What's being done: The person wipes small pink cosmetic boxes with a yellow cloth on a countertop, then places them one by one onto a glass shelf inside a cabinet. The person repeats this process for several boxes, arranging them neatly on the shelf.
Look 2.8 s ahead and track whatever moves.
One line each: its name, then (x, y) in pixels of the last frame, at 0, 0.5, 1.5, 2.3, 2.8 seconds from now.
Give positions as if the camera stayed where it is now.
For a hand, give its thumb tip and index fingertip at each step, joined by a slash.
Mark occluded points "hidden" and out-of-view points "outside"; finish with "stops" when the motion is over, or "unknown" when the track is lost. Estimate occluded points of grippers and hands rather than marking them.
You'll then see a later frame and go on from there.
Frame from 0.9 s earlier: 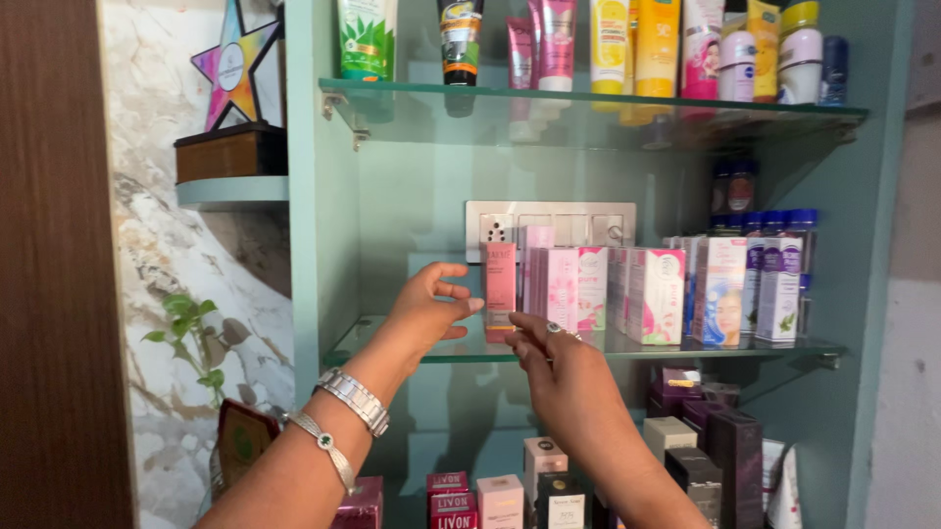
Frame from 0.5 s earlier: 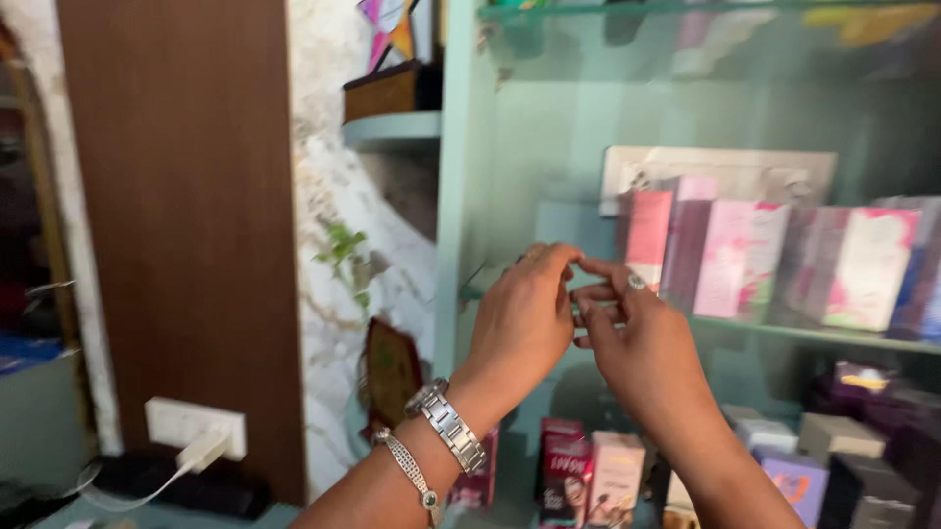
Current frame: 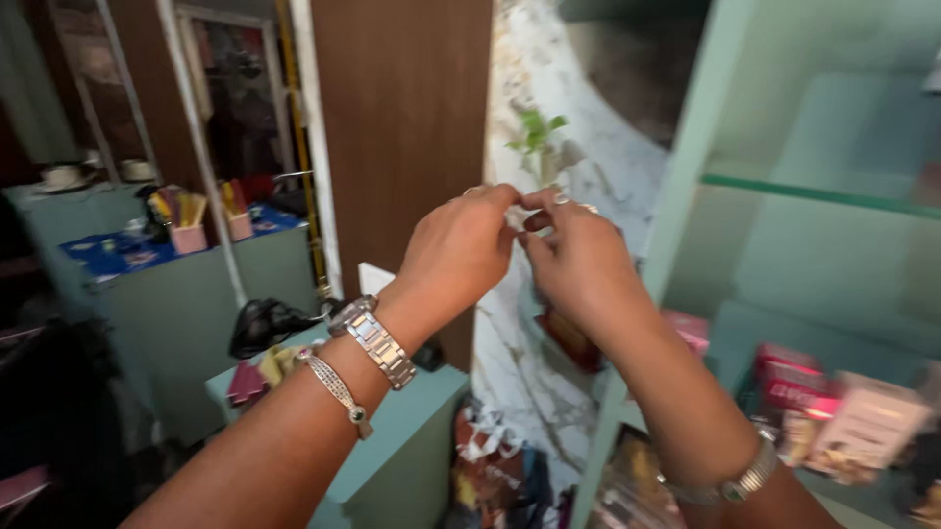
yellow cloth: (279, 361) (279, 361) (276, 365) (244, 321) (222, 319)
left hand: (504, 230)/(512, 208) (333, 305)/(333, 293) (241, 376)/(244, 361) (266, 326)/(279, 303) (252, 314)/(266, 303)
right hand: (532, 235)/(528, 204) (347, 296)/(349, 287) (260, 363)/(264, 353) (268, 308)/(266, 303) (239, 298)/(257, 302)

